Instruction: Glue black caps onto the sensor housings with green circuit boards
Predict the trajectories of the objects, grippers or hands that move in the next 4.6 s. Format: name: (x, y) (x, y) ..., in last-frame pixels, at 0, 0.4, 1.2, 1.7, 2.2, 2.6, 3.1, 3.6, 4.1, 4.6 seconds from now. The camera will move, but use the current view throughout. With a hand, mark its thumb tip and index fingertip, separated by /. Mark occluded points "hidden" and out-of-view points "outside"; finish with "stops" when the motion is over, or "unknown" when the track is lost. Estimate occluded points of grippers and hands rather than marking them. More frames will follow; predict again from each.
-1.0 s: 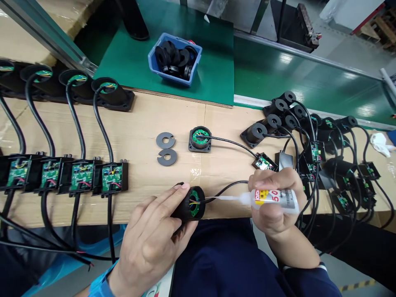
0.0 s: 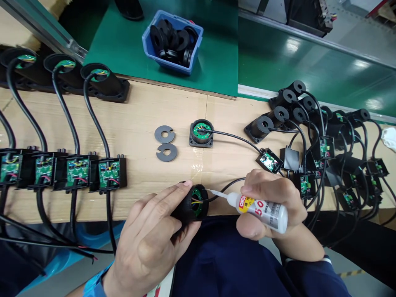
white glue bottle: (260, 210) (271, 208) (266, 211) (262, 210) (256, 211) (258, 213) (253, 211) (264, 177) (243, 176) (246, 175)
black sensor housing with cable and circuit box: (192, 204) (193, 203) (188, 199) (187, 199) (187, 198) (190, 200) (191, 204) (193, 195) (199, 196) (201, 197)
left hand: (192, 210)/(177, 238) (193, 207)/(180, 238) (184, 212)/(186, 238) (183, 210)/(184, 237) (180, 210)/(184, 236) (186, 206)/(177, 235) (191, 208)/(176, 221) (196, 202)/(175, 200) (200, 207)/(176, 198) (201, 209)/(176, 201)
right hand: (238, 227)/(236, 196) (259, 222)/(253, 187) (244, 235)/(243, 198) (239, 239)/(245, 202) (283, 222)/(271, 212) (230, 219)/(230, 190) (227, 198)/(229, 192) (244, 176)/(235, 171) (225, 178)/(231, 179) (231, 178)/(233, 176)

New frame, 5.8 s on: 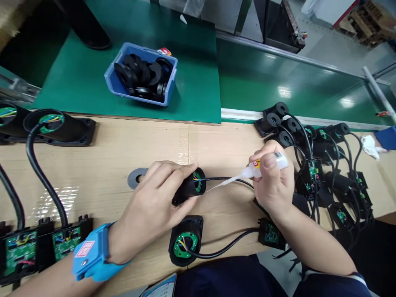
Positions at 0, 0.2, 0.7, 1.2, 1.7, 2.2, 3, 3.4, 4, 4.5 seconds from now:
white glue bottle: (265, 164) (258, 174) (253, 183) (250, 199) (265, 201) (245, 168) (241, 170) (240, 172) (241, 173) (258, 156)
black sensor housing with cable and circuit box: (191, 184) (192, 187) (195, 189) (191, 192) (190, 193) (203, 193) (204, 195) (204, 195) (203, 196) (199, 187)
left hand: (193, 187)/(197, 168) (193, 191)/(201, 170) (192, 194)/(206, 169) (196, 197)/(200, 170) (200, 202)/(201, 175) (204, 207)/(203, 178) (206, 209)/(204, 179) (206, 210)/(204, 180) (205, 210)/(202, 179) (202, 198)/(202, 172)
right hand: (264, 153)/(256, 164) (245, 176)/(245, 172) (234, 190)/(240, 181) (225, 213)/(236, 193) (239, 218)/(247, 191) (234, 165)/(238, 171) (225, 171)/(234, 172) (224, 174)/(233, 174) (225, 172)/(235, 175) (262, 141)/(251, 156)

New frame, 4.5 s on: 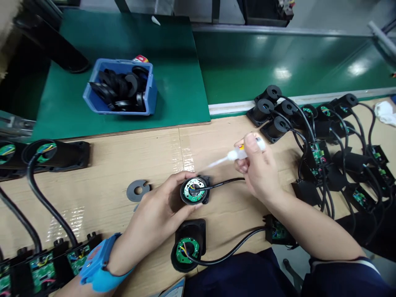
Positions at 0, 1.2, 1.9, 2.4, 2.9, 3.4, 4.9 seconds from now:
white glue bottle: (246, 150) (190, 102) stops
black slotted ring cap: hidden (146, 242) (178, 258) (147, 286) (191, 259) (191, 257) (188, 258)
left hand: (199, 201)/(195, 176) (166, 264)/(150, 250) (195, 261)/(181, 268) outside/(146, 296) (178, 288)/(199, 276) (154, 286)/(201, 251) (185, 247)/(185, 220)
right hand: (245, 134)/(241, 151) (195, 277)/(195, 250) (208, 261)/(196, 256) (216, 246)/(213, 252) (215, 245)/(213, 248) (213, 269)/(209, 268) (204, 281)/(201, 258)

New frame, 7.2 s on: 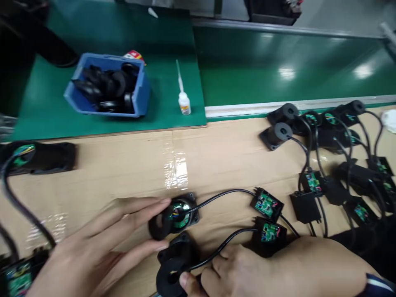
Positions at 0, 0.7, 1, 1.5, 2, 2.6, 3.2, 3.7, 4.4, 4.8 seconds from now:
black sensor housing with cable and circuit box: (175, 266) (175, 268) (166, 272) (166, 277) (169, 275) (170, 272) (169, 276) (169, 277) (173, 263) (178, 260)
black sensor housing with cable and circuit box: (182, 212) (179, 213) (178, 216) (177, 220) (178, 220) (177, 215) (174, 220) (173, 222) (175, 217) (177, 213)
black slotted ring cap: (173, 277) (172, 279) (164, 281) (164, 286) (167, 284) (168, 280) (168, 286) (167, 287) (173, 273) (176, 269)
right hand: (192, 282)/(188, 276) (186, 288)/(186, 281) outside/(185, 251) (168, 296)/(183, 232) outside/(182, 229) outside/(182, 229) (172, 292)/(180, 229) (176, 287)/(182, 227) (181, 279)/(183, 227) (187, 263)/(182, 226)

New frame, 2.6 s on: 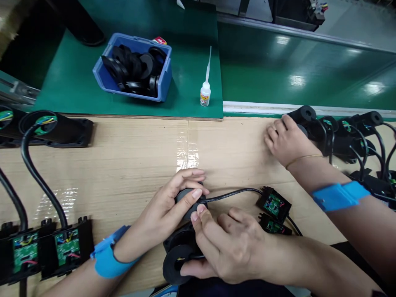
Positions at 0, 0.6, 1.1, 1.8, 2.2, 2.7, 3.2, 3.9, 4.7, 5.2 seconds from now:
black sensor housing with cable and circuit box: (181, 257) (180, 261) (179, 263) (182, 250) (186, 249) (185, 257) (182, 264) (186, 251) (218, 183) (242, 150)
black sensor housing with cable and circuit box: (190, 203) (188, 203) (188, 203) (188, 201) (188, 199) (187, 200) (191, 202) (189, 201) (228, 160) (252, 130)
black slotted ring cap: (179, 265) (179, 271) (177, 271) (181, 260) (184, 257) (183, 265) (181, 271) (183, 262) (216, 185) (240, 147)
black slotted ring cap: (188, 203) (185, 205) (186, 205) (186, 202) (187, 201) (185, 202) (189, 203) (184, 205) (231, 157) (255, 126)
left hand: (195, 189)/(203, 176) (186, 205)/(195, 190) (157, 207)/(164, 188) (183, 265)/(196, 265) (184, 260)/(190, 269) (190, 267)/(183, 266) (189, 220)/(188, 208) (182, 254)/(173, 208) (213, 183)/(230, 157) (241, 158)/(258, 126)
right hand: (176, 287)/(194, 217) (182, 277)/(193, 216) (185, 274)/(194, 215) (189, 267)/(195, 215) (194, 252)/(194, 215) (201, 236)/(196, 215) (205, 246)/(197, 216) (205, 258)/(201, 251) (283, 234)/(296, 214) (308, 197)/(314, 177)

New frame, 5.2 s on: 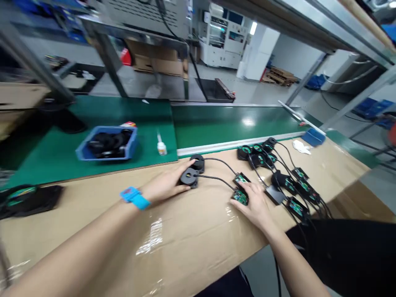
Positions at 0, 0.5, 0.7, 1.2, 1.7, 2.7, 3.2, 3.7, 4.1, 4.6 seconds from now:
white glue bottle: (161, 148) (161, 148) (161, 148) (161, 148) (161, 148) (161, 148) (161, 148) (166, 147) (176, 146) (213, 178)
black sensor housing with cable and circuit box: (34, 199) (34, 199) (34, 199) (24, 202) (97, 214) (159, 208) stops
black sensor housing with cable and circuit box: outside outside outside outside (59, 242) (149, 241) stops
pair of black ring caps: hidden hidden hidden hidden hidden hidden hidden hidden (105, 144) (86, 167)
left hand: (191, 183)/(197, 160) outside unknown
right hand: (238, 196)/(239, 183) outside unknown

